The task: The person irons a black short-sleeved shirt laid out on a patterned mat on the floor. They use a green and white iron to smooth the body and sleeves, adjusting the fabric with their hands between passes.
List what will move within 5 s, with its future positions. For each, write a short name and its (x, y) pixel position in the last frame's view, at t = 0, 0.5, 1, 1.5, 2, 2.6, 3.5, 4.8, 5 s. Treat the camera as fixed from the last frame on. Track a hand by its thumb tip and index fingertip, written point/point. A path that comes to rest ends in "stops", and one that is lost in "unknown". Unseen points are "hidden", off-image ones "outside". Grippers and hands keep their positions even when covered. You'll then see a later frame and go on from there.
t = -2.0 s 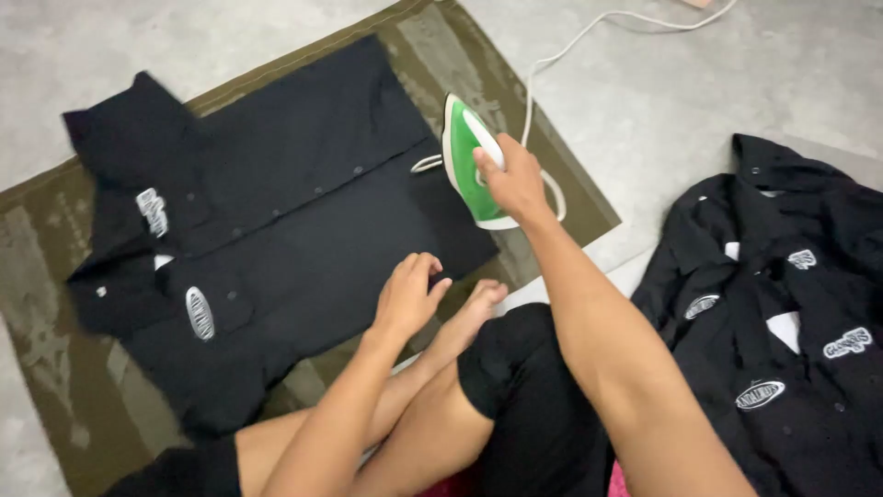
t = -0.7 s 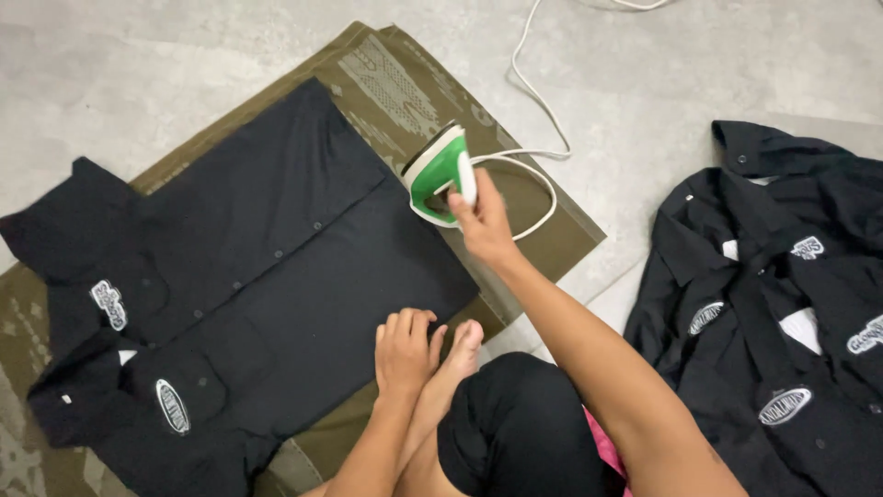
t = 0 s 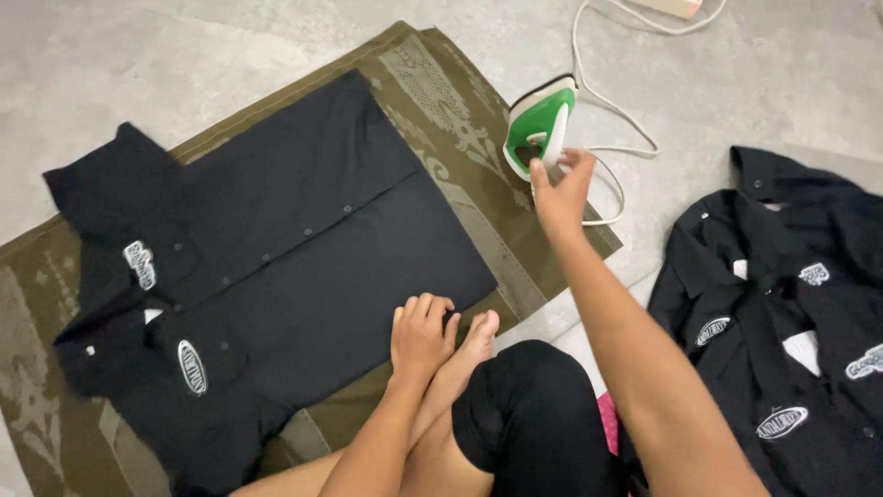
left hand: (459, 315)/(449, 311) (296, 329)/(296, 319) (170, 440)/(161, 457) (170, 437)/(169, 433) (178, 461)/(172, 436) (217, 475)/(232, 462) outside/(177, 464) (174, 467)/(201, 430) (171, 468)/(195, 445)
right hand: (537, 163)/(570, 152) (452, 266)/(465, 249) (470, 273)/(503, 288) (477, 268)/(491, 250) (481, 266)/(498, 273) (476, 278)/(488, 268) (493, 273)/(492, 282) (490, 274)/(476, 265) (504, 270)/(491, 266)

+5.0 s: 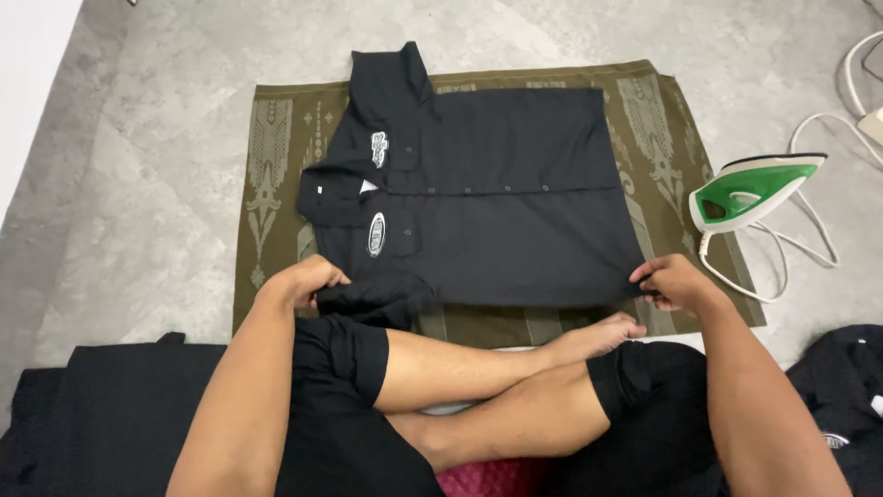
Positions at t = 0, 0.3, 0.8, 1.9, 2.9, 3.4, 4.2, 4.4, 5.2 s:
black short-sleeved shirt: (465, 192) (467, 207) (466, 208) (468, 219) (470, 235) (471, 235) (473, 234) (473, 235) (461, 231)
left hand: (335, 288)/(351, 285) (347, 301)/(348, 304) (350, 289)/(324, 289) (321, 305)/(338, 279) (311, 316)/(316, 310) (362, 234)/(348, 215) (335, 213)/(315, 207) (323, 219)/(311, 215) (315, 222)/(307, 227)
right hand: (645, 287)/(632, 280) (651, 297)/(638, 292) (625, 269)/(654, 252) (640, 292)/(638, 288) (662, 313)/(644, 300) (592, 253)/(607, 210) (580, 237)/(599, 212) (576, 236)/(596, 212) (346, 195)/(344, 170)

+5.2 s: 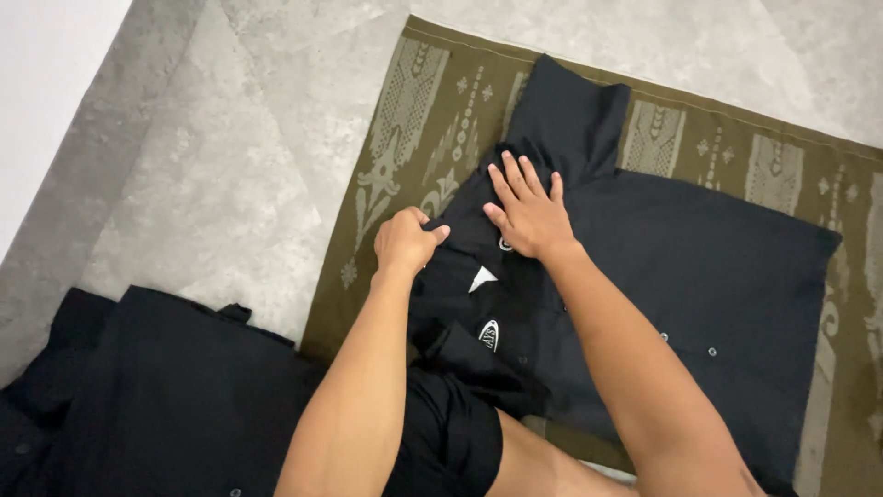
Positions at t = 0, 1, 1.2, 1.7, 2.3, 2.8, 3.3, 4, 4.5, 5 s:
green and white iron: outside outside outside outside outside outside outside outside outside (775, 320)
left hand: (440, 228)/(425, 226) (433, 221)/(424, 219) (455, 216)/(438, 185) (541, 244)/(523, 189) (542, 246)/(524, 190) (541, 246)/(524, 193) (541, 245)/(524, 191) (576, 254)/(589, 209) (742, 385)/(755, 341) (614, 301)/(612, 241)
right hand: (487, 207)/(491, 170) (473, 188)/(488, 139) (503, 234)/(520, 184) (685, 252)/(704, 218) (743, 311)/(772, 275) (641, 264)/(648, 219) (778, 269)/(804, 243) outside outside (757, 294)/(763, 292)

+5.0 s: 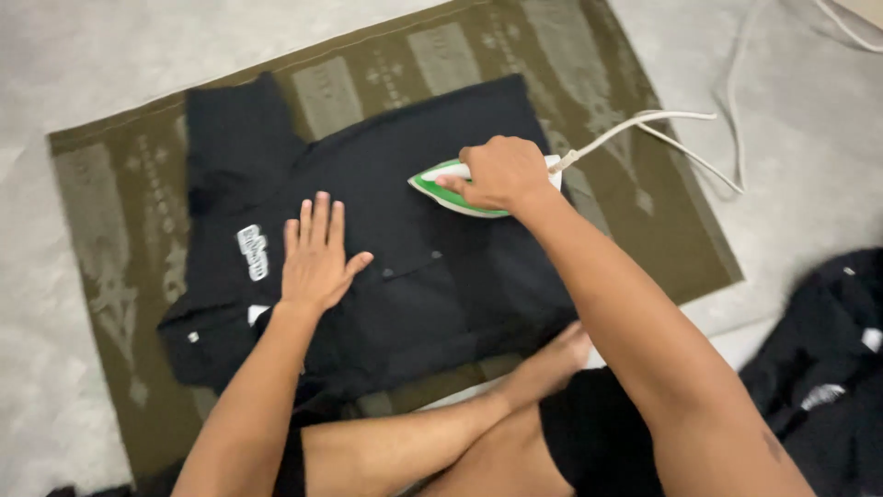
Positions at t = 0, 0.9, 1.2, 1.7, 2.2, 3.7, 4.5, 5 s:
green and white iron: (480, 185) (458, 204) (504, 192) (451, 196) (461, 170) (450, 135) (548, 120) (417, 166)
left hand: (371, 253)/(336, 206) (330, 256)/(287, 216) (331, 257)/(291, 218) (340, 261)/(295, 212) (340, 260)/(291, 211) (334, 252)/(297, 209) stops
right hand: (442, 177)/(467, 166) (425, 217)/(435, 199) (470, 196)/(479, 179) (415, 197)/(431, 183) (430, 154)/(448, 148) (409, 120)/(443, 119) (518, 89)/(547, 95) (371, 155)/(399, 149)

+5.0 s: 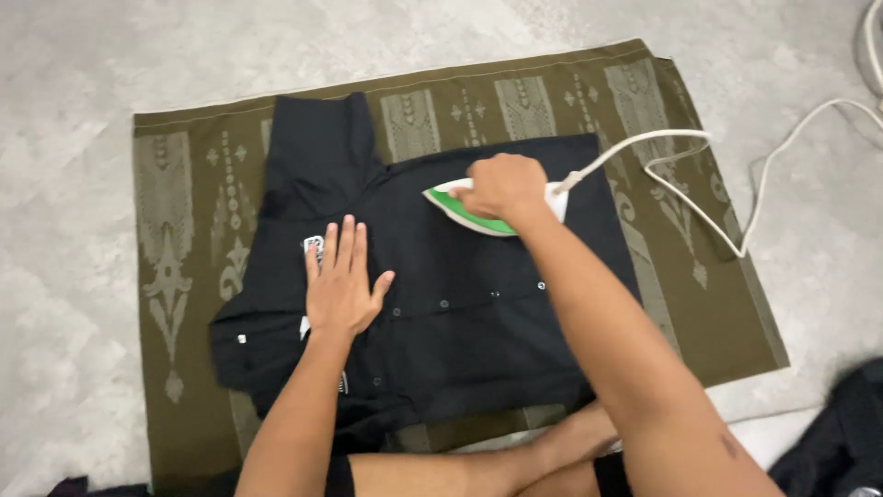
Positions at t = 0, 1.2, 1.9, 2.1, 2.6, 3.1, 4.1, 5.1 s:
green and white iron: (493, 206) (515, 249) (519, 251) (489, 261) (500, 258) (473, 266) (384, 272) (368, 282)
left hand: (391, 273)/(362, 226) (387, 272)/(359, 228) (381, 271)/(359, 231) (383, 271)/(360, 232) (367, 271)/(356, 239) (261, 301)/(238, 294) (256, 312)/(243, 294) (255, 309)/(239, 290)
right hand: (455, 189)/(476, 186) (481, 255)/(494, 239) (492, 264)/(494, 243) (458, 274)/(464, 256) (469, 267)/(477, 247) (446, 264)/(457, 245) (359, 295)/(365, 272) (328, 293)/(344, 267)

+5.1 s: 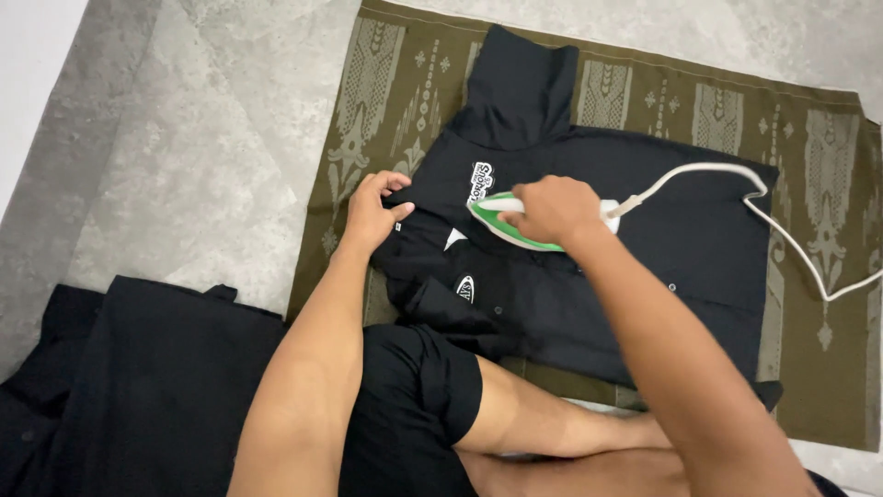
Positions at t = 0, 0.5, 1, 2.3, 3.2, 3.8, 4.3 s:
green and white iron: (538, 220) (490, 208) (482, 202) (481, 194) (484, 198) (485, 184) (482, 190)
left hand: (413, 207)/(407, 186) (411, 201)/(410, 195) (399, 186)/(399, 186) (400, 192)/(397, 198) stops
right hand: (503, 215)/(515, 199) (453, 204)/(471, 191) (443, 193)/(464, 181) (440, 190)/(457, 179) (444, 194)/(460, 182) (454, 154)/(482, 158) (450, 157)/(481, 165)

